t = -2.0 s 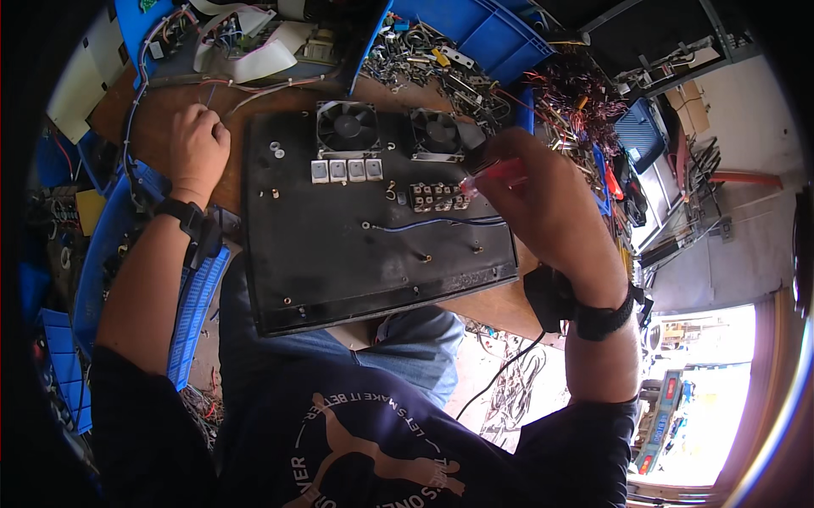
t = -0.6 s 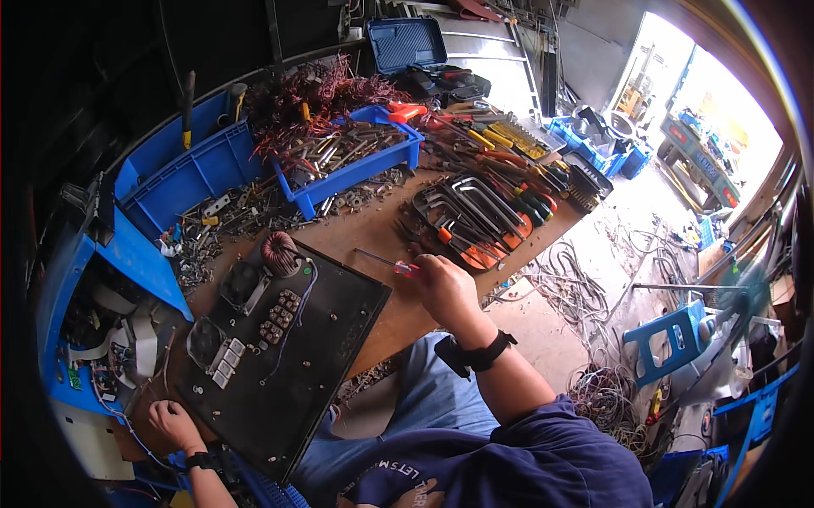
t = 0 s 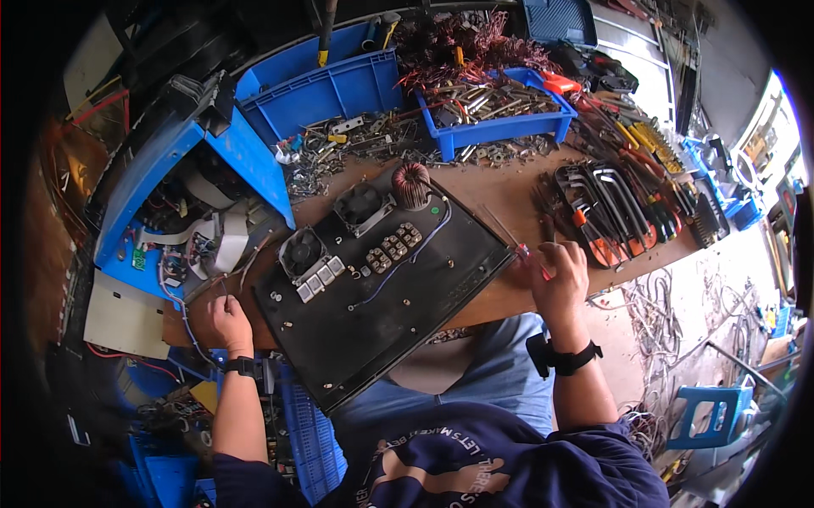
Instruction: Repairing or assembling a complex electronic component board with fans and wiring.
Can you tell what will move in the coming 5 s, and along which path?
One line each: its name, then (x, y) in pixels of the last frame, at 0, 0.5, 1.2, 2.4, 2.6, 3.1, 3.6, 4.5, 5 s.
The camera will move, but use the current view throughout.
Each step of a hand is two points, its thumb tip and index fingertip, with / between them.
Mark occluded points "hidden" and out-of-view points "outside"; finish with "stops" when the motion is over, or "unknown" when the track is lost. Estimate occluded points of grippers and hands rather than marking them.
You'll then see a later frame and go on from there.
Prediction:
pair of metal screw terminal plates: (387, 254) (387, 254) (383, 251) (390, 245) (390, 246) (385, 247) (382, 249) (349, 196) hidden
left hand: (229, 297)/(228, 297) (345, 267)/(342, 240) (371, 271)/(373, 248) (387, 258)/(393, 233) (384, 260)/(391, 235) (383, 259)/(386, 240) (382, 263)/(377, 247) (348, 206)/(345, 191) (321, 206)/(316, 196)
right hand: (532, 257)/(542, 250) (542, 264)/(546, 264) (538, 269)/(542, 266) (537, 268)/(541, 266) (538, 268)/(541, 266) (537, 269)/(541, 267) (535, 270)/(539, 268) stops

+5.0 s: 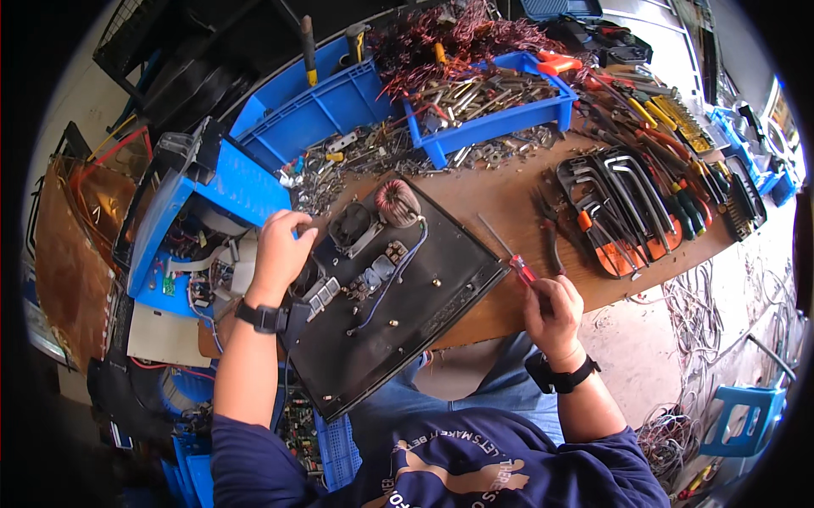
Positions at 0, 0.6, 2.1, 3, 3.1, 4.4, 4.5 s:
red-handled screwdriver: (516, 263) (515, 261) (515, 261) (514, 261) (514, 261) (544, 198) (539, 195)
left hand: (313, 233)/(307, 224) (354, 297)/(346, 277) (388, 263)/(396, 239) (390, 260)/(400, 246) (390, 261)/(400, 246) (250, 338)/(245, 337) (252, 337)/(246, 336)
right hand: (531, 290)/(535, 285) (533, 288)/(536, 282) (530, 289)/(533, 285) (529, 290)/(534, 285) (529, 290)/(534, 285) (568, 202)/(572, 195) (569, 189)/(573, 183)

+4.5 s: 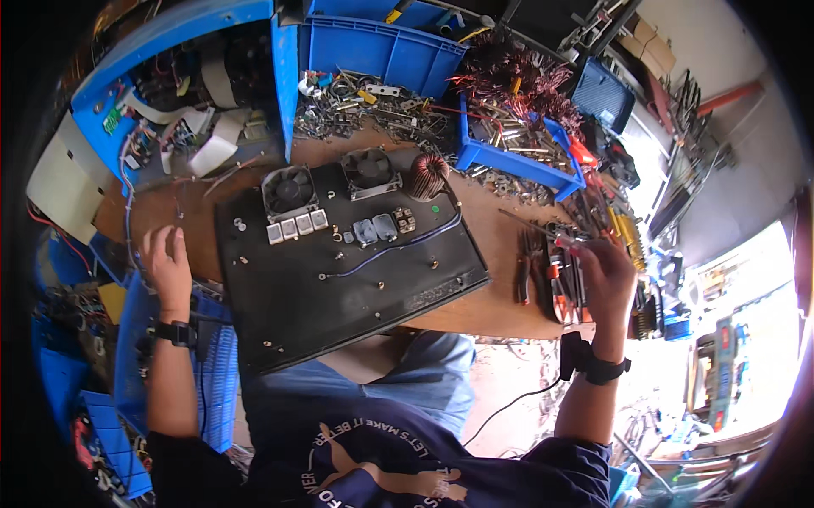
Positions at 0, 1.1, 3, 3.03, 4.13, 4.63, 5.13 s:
red-handled screwdriver: (557, 240) (462, 206) (435, 197) (435, 198) (477, 195) (478, 195) (541, 169)
left hand: (177, 232)/(170, 227) (194, 224)/(190, 216) unknown
right hand: (583, 248)/(583, 246) (475, 196)/(488, 187) (444, 191)/(436, 173) (444, 191)/(437, 173) (485, 192)/(491, 183) (483, 182)/(490, 184) (548, 159)/(551, 167)

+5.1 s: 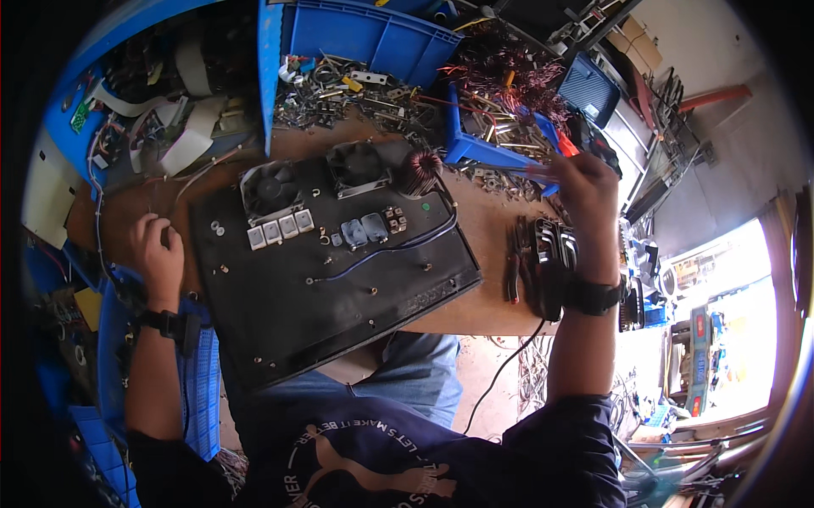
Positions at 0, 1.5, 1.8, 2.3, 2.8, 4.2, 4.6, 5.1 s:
red-handled screwdriver: (537, 171) (518, 226) (504, 271) (492, 273) stops
left hand: (167, 229)/(165, 222) (169, 225)/(164, 222) (153, 192)/(150, 190) (366, 219)/(353, 199) (362, 215)/(348, 202) (364, 224)/(352, 207) (373, 222)/(361, 206) (367, 212)/(354, 201)
right hand: (547, 162)/(548, 170) (538, 222)/(532, 231) (509, 285)/(515, 274) (391, 363)/(402, 346) (365, 346)/(368, 329) (478, 287)/(483, 285) (465, 288)/(473, 287) (463, 290)/(471, 288)

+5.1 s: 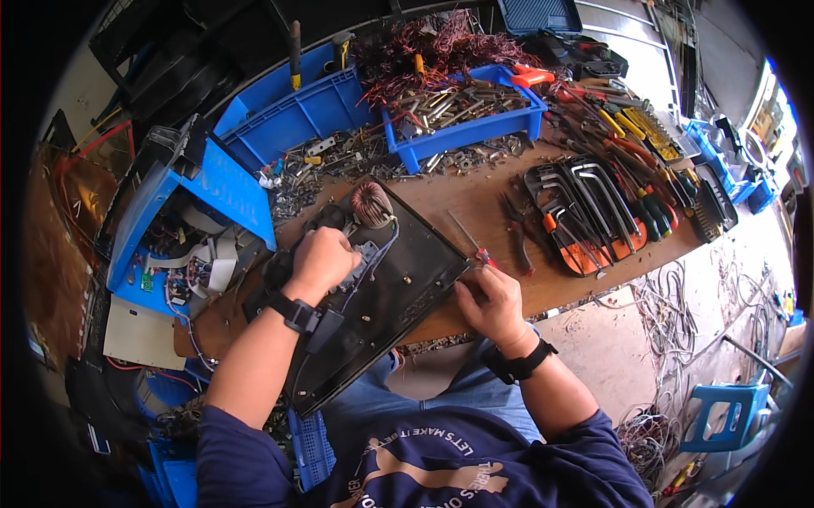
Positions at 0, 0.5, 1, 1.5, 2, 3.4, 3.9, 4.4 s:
red-handled screwdriver: (482, 255) (482, 255) (482, 255) (482, 255) (482, 254) hidden (519, 229) (519, 229)
left hand: (355, 255)/(344, 251) (300, 202)/(293, 199) (290, 184)/(280, 182) (240, 280)/(240, 276) (227, 375)/(229, 371) (297, 388)/(317, 395) (295, 385)/(319, 382) (289, 364)/(304, 352)
right hand: (458, 286)/(465, 281) (459, 290)/(466, 283) (461, 289)/(466, 282) (471, 283)/(475, 279) (490, 269)/(507, 266) (478, 239)/(488, 226) (445, 238)/(474, 240) (443, 242)/(475, 244)

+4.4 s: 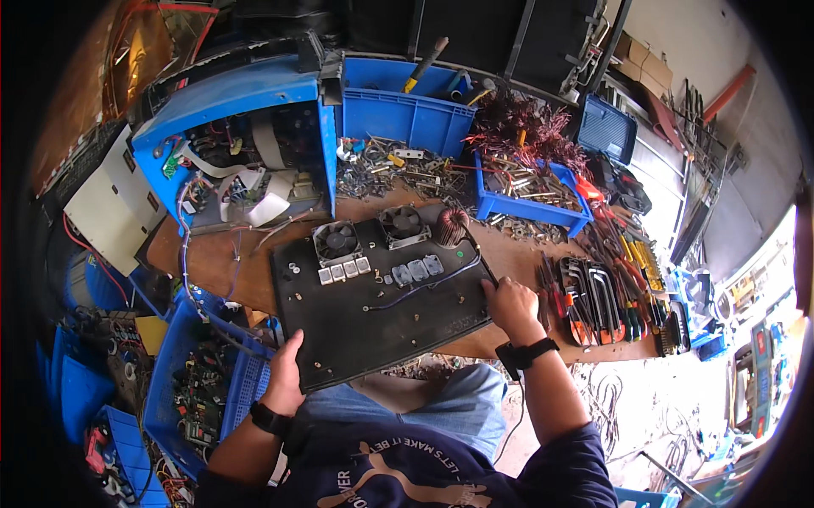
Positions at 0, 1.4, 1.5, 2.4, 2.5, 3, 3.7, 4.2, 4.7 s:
black panel with fans and coil: (384, 290) (433, 300) (435, 299) (441, 324) (441, 325) (443, 323) (436, 297) (433, 293) (423, 279)
left hand: (299, 331)/(316, 326) (340, 299)/(348, 308) (341, 295)/(351, 309) (345, 332)/(353, 347) (342, 333)/(354, 343) (345, 401)/(342, 399) (318, 334)/(310, 351) (319, 328)/(293, 319) (307, 264)/(286, 256)
right hand: (484, 282)/(502, 294) (534, 348)/(542, 364) (537, 349)/(541, 365) (551, 351)/(550, 366) (551, 351)/(550, 367) (559, 355)/(541, 375) (540, 364)/(520, 376) (530, 356)/(509, 376) (477, 370)/(458, 390)

